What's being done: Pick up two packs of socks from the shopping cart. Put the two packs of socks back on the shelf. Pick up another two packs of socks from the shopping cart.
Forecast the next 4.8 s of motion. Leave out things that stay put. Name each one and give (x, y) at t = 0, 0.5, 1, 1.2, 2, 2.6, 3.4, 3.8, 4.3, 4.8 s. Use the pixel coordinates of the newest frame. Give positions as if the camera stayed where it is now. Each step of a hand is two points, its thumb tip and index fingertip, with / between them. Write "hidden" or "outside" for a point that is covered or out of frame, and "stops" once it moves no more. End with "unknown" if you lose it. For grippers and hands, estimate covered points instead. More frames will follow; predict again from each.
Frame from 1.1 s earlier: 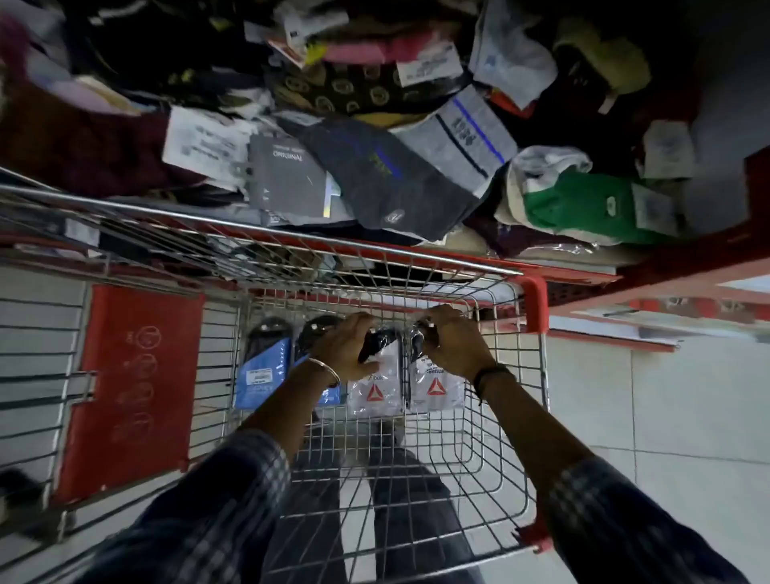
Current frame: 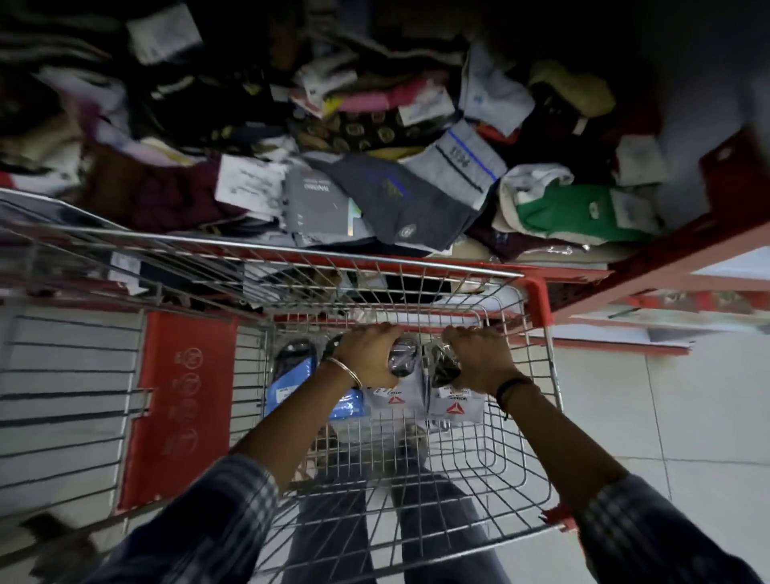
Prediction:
grey Reebok sock pack: (397, 379) (378, 281) outside outside outside outside outside stops
grey Reebok sock pack: (452, 384) (477, 299) outside outside outside outside outside stops
blue Jockey sock pack: (290, 376) (290, 376) (290, 376) (290, 376) (290, 376) (290, 376) (290, 376) (290, 376) (292, 386) (283, 399)
left hand: (396, 379)/(399, 335) (373, 299)/(386, 213) unknown
right hand: (454, 385)/(448, 339) (483, 321)/(478, 237) unknown

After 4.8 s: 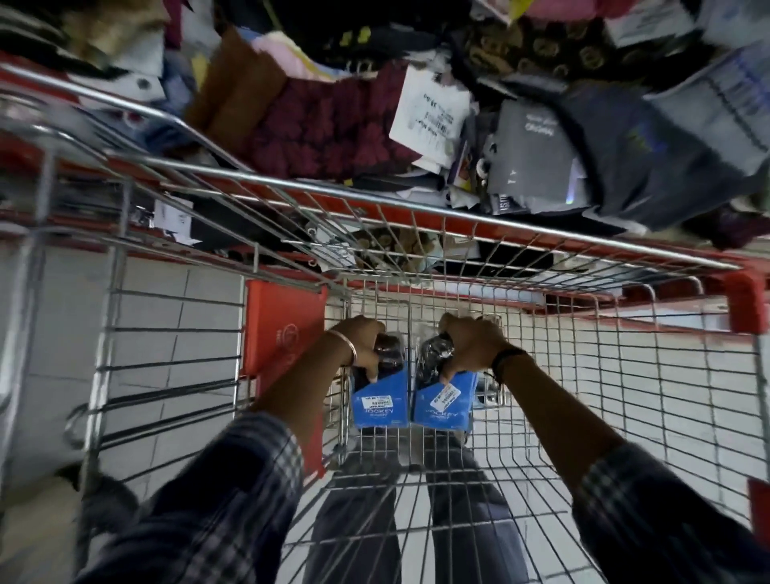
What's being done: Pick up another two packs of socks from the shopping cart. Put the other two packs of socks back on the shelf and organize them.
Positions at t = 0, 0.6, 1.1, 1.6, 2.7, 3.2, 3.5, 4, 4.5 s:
blue Jockey sock pack: (380, 384) (403, 327) hidden hidden hidden hidden hidden hidden hidden
blue Jockey sock pack: (443, 384) (553, 350) hidden hidden hidden hidden hidden hidden hidden
left hand: (376, 385)/(379, 346) (383, 317)/(404, 244) unknown
right hand: (440, 385)/(443, 336) (548, 324)/(545, 270) unknown

